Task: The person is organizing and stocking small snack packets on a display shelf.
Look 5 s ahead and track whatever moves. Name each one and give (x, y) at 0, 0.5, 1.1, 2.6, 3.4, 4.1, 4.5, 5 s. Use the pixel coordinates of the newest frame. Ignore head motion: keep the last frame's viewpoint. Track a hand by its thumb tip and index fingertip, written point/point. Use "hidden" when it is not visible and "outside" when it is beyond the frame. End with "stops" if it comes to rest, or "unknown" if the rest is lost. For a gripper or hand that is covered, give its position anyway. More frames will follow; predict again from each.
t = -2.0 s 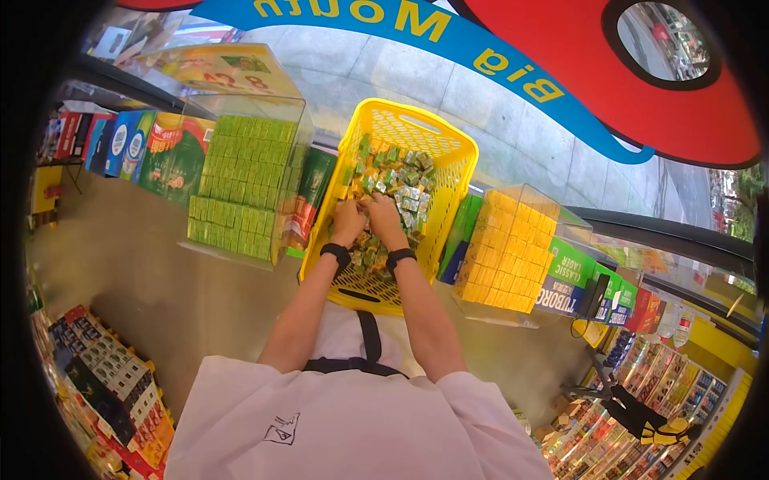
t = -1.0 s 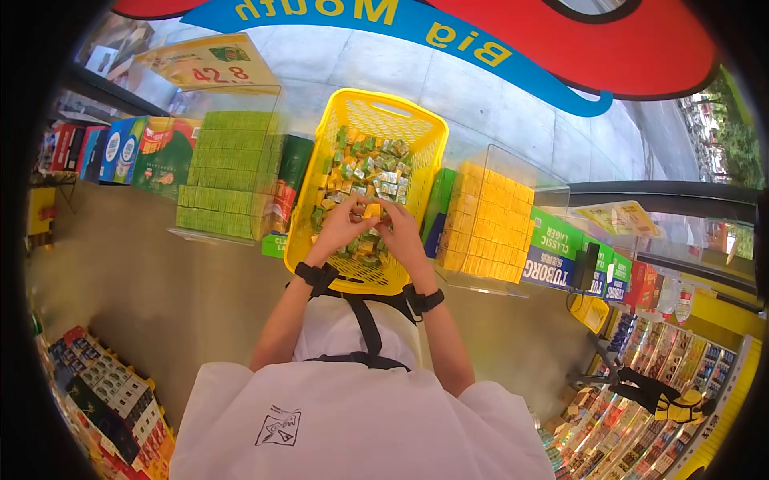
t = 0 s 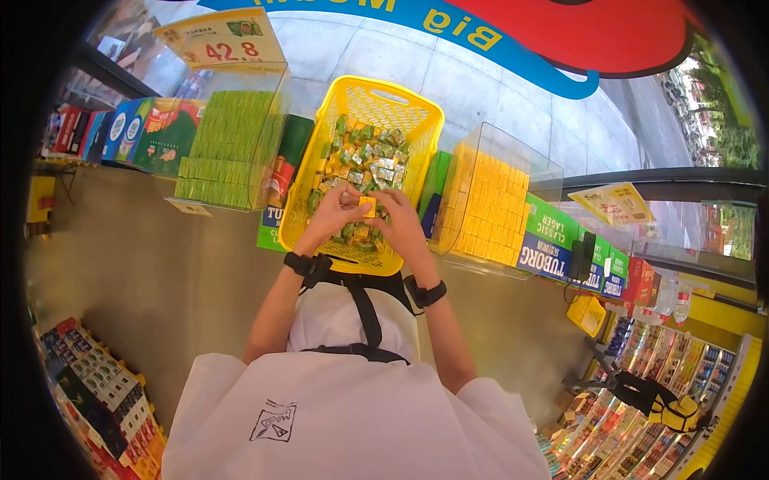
bunch of yellow snack packets: (368, 208) (377, 214) (463, 200) hidden hidden hidden hidden hidden
left hand: (369, 201)/(361, 194) (380, 212)/(369, 196) (464, 206)/(467, 172) (495, 216)/(501, 188) (505, 209)/(512, 178) (397, 172)/(407, 157) (342, 179)/(341, 174) (337, 187)/(337, 181)
right hand: (371, 216)/(374, 190) (378, 224)/(377, 198) (463, 218)/(472, 187) (517, 189)/(514, 174) (523, 196)/(520, 169) (449, 170)/(447, 153) (374, 168)/(374, 161) (353, 191)/(357, 186)

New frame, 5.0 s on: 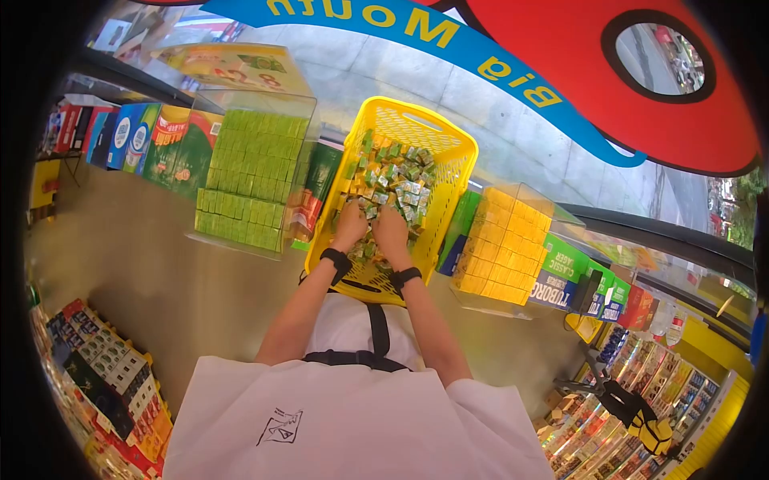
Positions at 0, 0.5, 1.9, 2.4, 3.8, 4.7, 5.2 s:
bunch of yellow snack packets: hidden hidden (365, 196) (368, 194) (378, 231) (400, 259) (439, 287)
left hand: (362, 211)/(362, 203) (358, 203)/(356, 187) (359, 199)/(355, 187) (365, 196)/(359, 199) (380, 227)/(377, 220) (402, 257)/(401, 241) (442, 287)/(439, 269)
right hand: (379, 217)/(382, 211) (366, 202)/(372, 188) (364, 198)/(377, 178) (367, 200)/(370, 184) (387, 232)/(385, 214) (399, 270)/(402, 243) (436, 297)/(442, 272)

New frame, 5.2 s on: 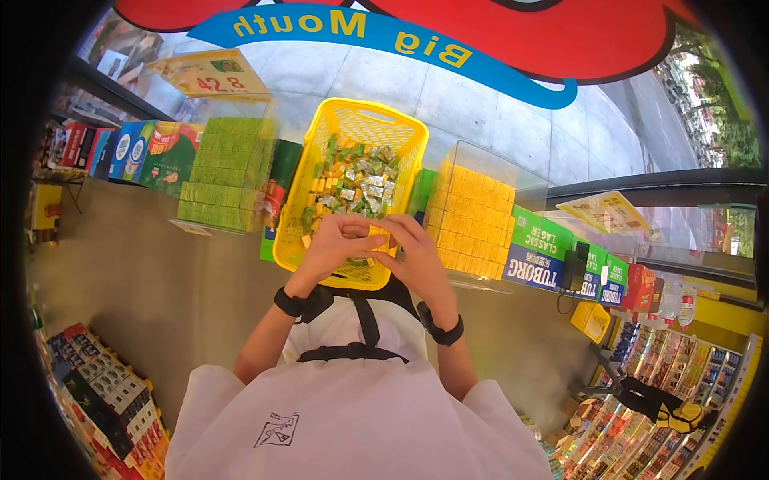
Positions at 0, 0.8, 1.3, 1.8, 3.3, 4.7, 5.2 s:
bunch of yellow snack packets: (380, 239) (516, 206) (512, 199) (503, 201) hidden hidden hidden
bunch of yellow snack packets: hidden hidden hidden hidden (319, 207) (326, 198) (346, 192)
left hand: (381, 236)/(381, 224) (499, 217)/(489, 201) (488, 230)/(498, 204) (489, 234)/(497, 206) (321, 227)/(317, 215) (330, 195)/(329, 192) (346, 193)/(351, 180)
right hand: (378, 250)/(377, 220) (512, 211)/(519, 191) (516, 202)/(518, 196) (509, 208)/(509, 198) (324, 204)/(317, 188) (335, 200)/(325, 184) (355, 197)/(344, 173)

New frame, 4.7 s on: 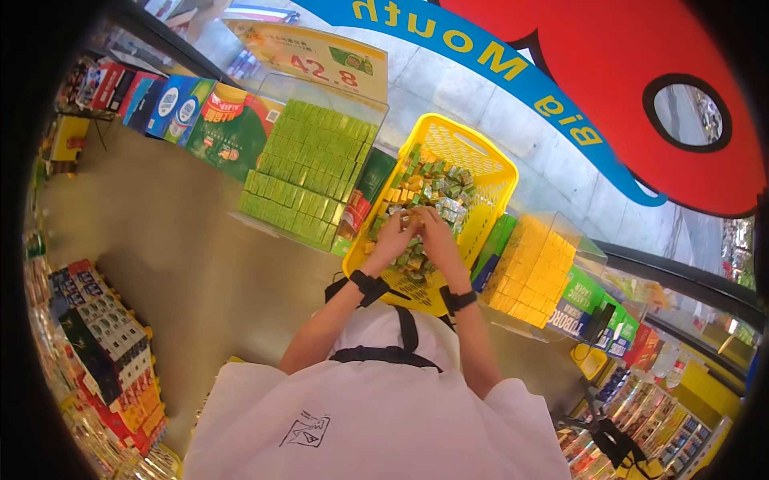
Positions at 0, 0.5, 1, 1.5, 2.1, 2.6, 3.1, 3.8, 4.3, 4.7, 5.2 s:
bunch of yellow snack packets: (410, 221) (450, 238) (530, 275) (581, 286) (580, 270) (577, 271) (574, 269) (573, 269) (572, 269) (572, 270) hidden
left hand: (414, 218)/(410, 211) (449, 237)/(453, 222) (525, 278)/(529, 253) (570, 297)/(579, 279) (552, 290)/(569, 275) (549, 298)/(564, 283) (542, 298)/(563, 284) (547, 300)/(564, 284) (551, 302)/(564, 288) (556, 306)/(567, 291) (525, 283)/(536, 269)
right hand: (421, 227)/(415, 208) (461, 248)/(459, 224) (535, 287)/(541, 264) (577, 291)/(588, 274) (584, 269)/(585, 270) (581, 268)/(582, 269) (577, 269)/(577, 269) (579, 267)/(578, 269) (579, 267)/(577, 267) (576, 269)/(577, 268) (584, 269)/(583, 256)

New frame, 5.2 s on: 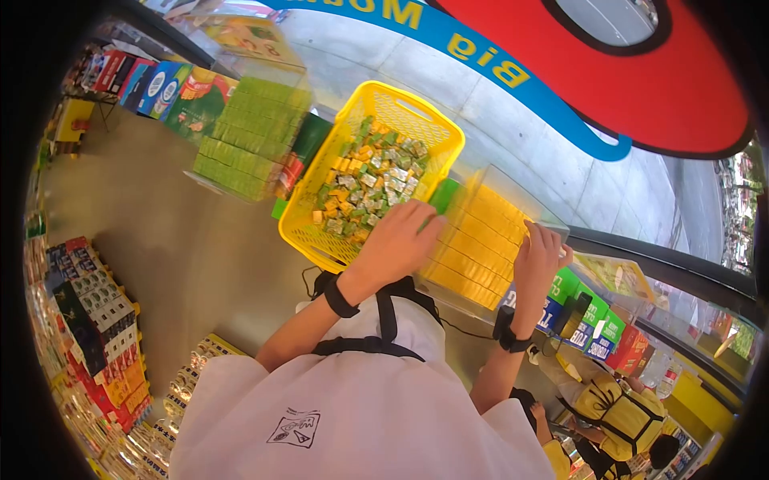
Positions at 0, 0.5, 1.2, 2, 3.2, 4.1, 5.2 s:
bunch of green snack packets: hidden hidden hidden (346, 191) (323, 200) (327, 188) (214, 127)
left hand: (433, 236)/(445, 220) (323, 218)/(326, 212) (338, 213)/(336, 199) (328, 211)/(327, 203) (310, 195)/(312, 180) (317, 192)/(322, 176) (209, 165)/(202, 145)
right hand: (531, 236)/(529, 220) (386, 213)/(374, 186) (360, 201)/(351, 184) (353, 194)/(351, 179) (307, 212)/(313, 181) (316, 205)/(313, 170) (204, 129)/(212, 111)

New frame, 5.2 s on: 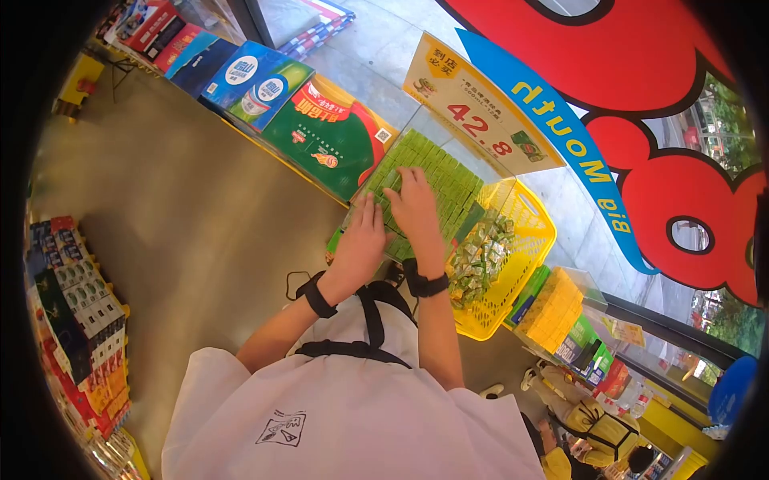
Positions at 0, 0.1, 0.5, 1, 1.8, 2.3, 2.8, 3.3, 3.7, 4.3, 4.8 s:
left hand: (389, 232)/(377, 203) (389, 232)/(377, 200) (390, 231)/(377, 195) (389, 230)/(378, 193) (406, 243)/(407, 227) (478, 305)/(485, 296) (452, 279)/(454, 273) (450, 276)/(450, 268) (445, 276)/(444, 263) (445, 264)/(444, 249) (446, 263)/(441, 257)
right hand: (388, 187)/(400, 168) (384, 183)/(395, 165) (384, 181)/(385, 168) (383, 183)/(384, 168) (427, 213)/(427, 198) (507, 269)/(511, 258) (471, 277)/(471, 265) (457, 273)/(458, 263) (459, 276)/(465, 270) (466, 275)/(472, 269) (466, 278)/(472, 272)

